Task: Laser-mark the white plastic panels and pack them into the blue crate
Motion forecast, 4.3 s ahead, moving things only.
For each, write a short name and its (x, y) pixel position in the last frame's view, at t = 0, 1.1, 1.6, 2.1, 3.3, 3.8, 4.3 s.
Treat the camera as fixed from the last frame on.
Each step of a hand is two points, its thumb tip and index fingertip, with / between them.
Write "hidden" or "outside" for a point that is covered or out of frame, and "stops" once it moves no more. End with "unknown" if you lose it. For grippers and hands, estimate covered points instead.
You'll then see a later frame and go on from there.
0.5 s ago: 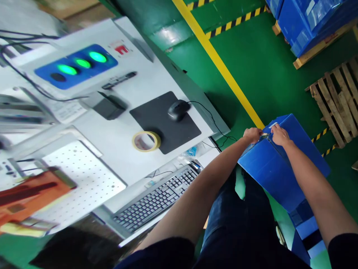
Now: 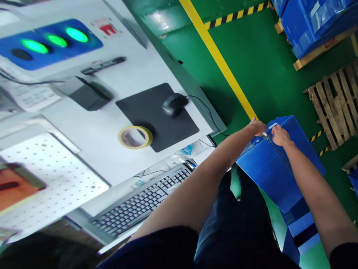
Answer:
pale yellow utility knife: (265, 134) (291, 242) (303, 218) (310, 205) hidden (299, 210) (317, 206)
left hand: (264, 134)/(264, 134) outside unknown
right hand: (272, 135)/(272, 133) (297, 221)/(292, 222) unknown

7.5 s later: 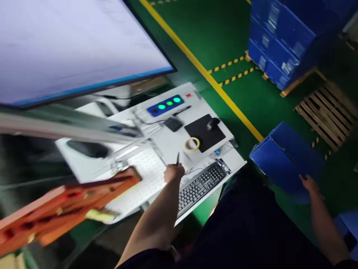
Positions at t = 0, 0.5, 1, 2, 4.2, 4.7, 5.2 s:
blue corrugated plastic box: (286, 161) (285, 161) (291, 160) (294, 158) (300, 163) (303, 167) (315, 172)
right hand: (299, 176)/(304, 179) (291, 203)/(294, 203) (293, 192)/(295, 192) (292, 182)/(290, 181) unknown

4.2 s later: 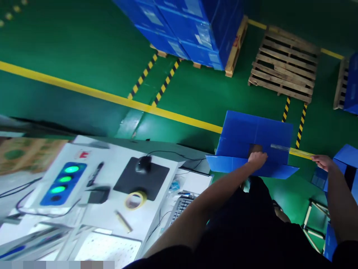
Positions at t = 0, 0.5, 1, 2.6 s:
blue corrugated plastic box: (255, 146) (259, 150) (250, 165) (45, 253)
left hand: (267, 160)/(264, 157) (268, 158)/(265, 154) (274, 188)/(268, 164) outside

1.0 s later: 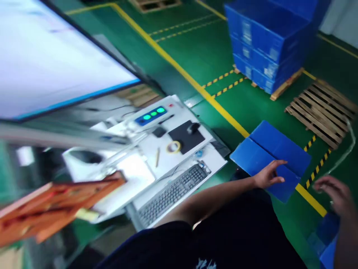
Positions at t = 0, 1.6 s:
blue corrugated plastic box: (271, 158) (166, 138)
left hand: (284, 181)/(285, 163) (127, 165)/(143, 174)

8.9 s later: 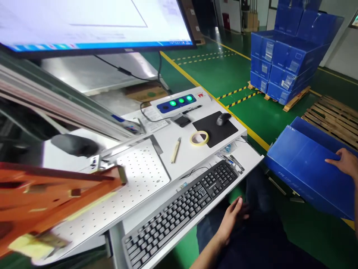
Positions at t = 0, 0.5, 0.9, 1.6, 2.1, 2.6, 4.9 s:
blue corrugated plastic box: (316, 164) (312, 167) (307, 175) (308, 171) (309, 172) (308, 176) (303, 160)
left hand: (241, 198)/(240, 196) (220, 185)/(226, 187) (219, 184)/(224, 188) (227, 194)/(231, 196) (228, 197)/(235, 197) (247, 197)/(250, 198) (291, 164)/(290, 154)
right hand: (326, 158)/(336, 154) (312, 206)/(310, 188) (284, 206)/(290, 185) (280, 192)/(288, 178) (285, 189)/(290, 179) (314, 153)/(318, 149) unknown

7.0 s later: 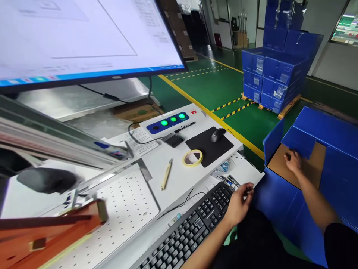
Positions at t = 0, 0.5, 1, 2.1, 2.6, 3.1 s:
blue corrugated plastic box: (310, 176) (313, 174) (313, 175) (308, 170) (294, 162) (294, 169)
left hand: (252, 190)/(254, 186) (277, 171)/(277, 163) (278, 172)/(278, 161) (300, 181)/(296, 165) (252, 173)/(252, 169) (232, 225)/(233, 226)

